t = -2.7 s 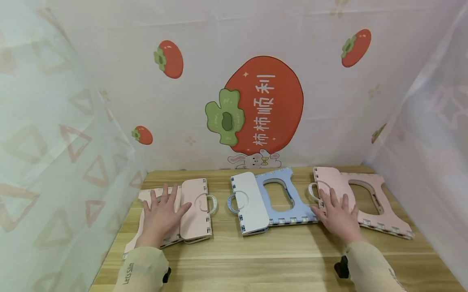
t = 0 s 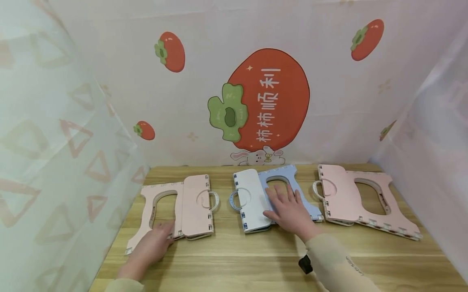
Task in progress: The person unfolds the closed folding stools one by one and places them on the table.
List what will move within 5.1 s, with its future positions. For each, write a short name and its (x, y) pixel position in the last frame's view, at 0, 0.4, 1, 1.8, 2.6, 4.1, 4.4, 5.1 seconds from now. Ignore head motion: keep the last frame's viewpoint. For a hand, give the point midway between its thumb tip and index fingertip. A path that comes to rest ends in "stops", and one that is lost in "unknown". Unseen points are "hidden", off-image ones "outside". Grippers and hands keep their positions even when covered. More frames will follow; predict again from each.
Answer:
right hand: (263, 201) (244, 203) (226, 206) (212, 202) (211, 198) (211, 205) stops

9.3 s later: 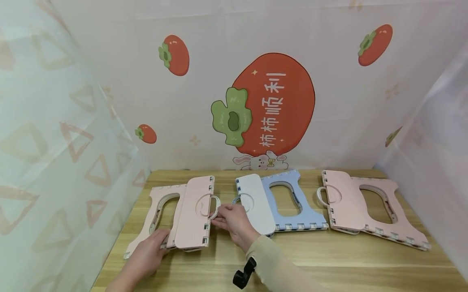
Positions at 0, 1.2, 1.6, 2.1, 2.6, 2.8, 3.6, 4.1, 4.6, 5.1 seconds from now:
pink and white folding stool: (176, 214) (193, 205) (199, 203) (201, 201) (200, 201) (201, 201) (201, 200) (201, 198) stops
left hand: (166, 243) (184, 232) (189, 231) (190, 229) (190, 228) (189, 228) (188, 227) (188, 226) (190, 226) (193, 225)
right hand: (212, 211) (226, 197) (229, 190) (230, 188) (230, 188) (230, 187) (225, 184) (222, 182) (219, 180) (218, 176)

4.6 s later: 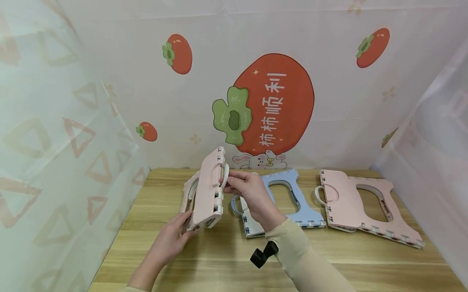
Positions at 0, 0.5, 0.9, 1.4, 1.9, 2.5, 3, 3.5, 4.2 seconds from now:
pink and white folding stool: (204, 195) (205, 194) (206, 193) (206, 193) (206, 192) (206, 191) (203, 192) (198, 191) (194, 192)
left hand: (190, 222) (194, 222) (196, 221) (198, 220) (200, 220) (202, 219) (198, 220) (194, 221) (193, 223)
right hand: (220, 177) (219, 173) (217, 171) (216, 168) (214, 167) (213, 167) (210, 168) (210, 175) (205, 201)

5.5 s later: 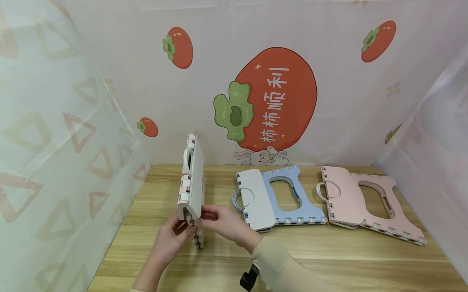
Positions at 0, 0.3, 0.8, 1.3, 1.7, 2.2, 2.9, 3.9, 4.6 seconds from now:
left hand: (191, 217) (190, 219) (190, 221) (189, 220) (188, 219) (187, 221) (180, 222) (174, 224) (169, 224)

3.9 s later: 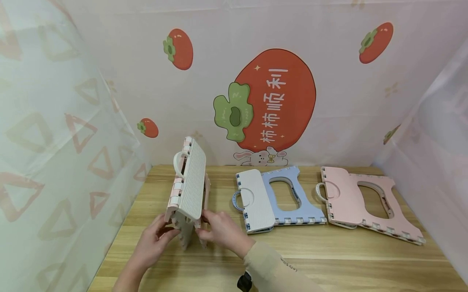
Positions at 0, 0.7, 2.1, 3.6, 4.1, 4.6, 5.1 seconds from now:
left hand: (174, 224) (170, 224) (163, 224) (157, 222) stops
right hand: (192, 225) (194, 225) (196, 225) (200, 223) stops

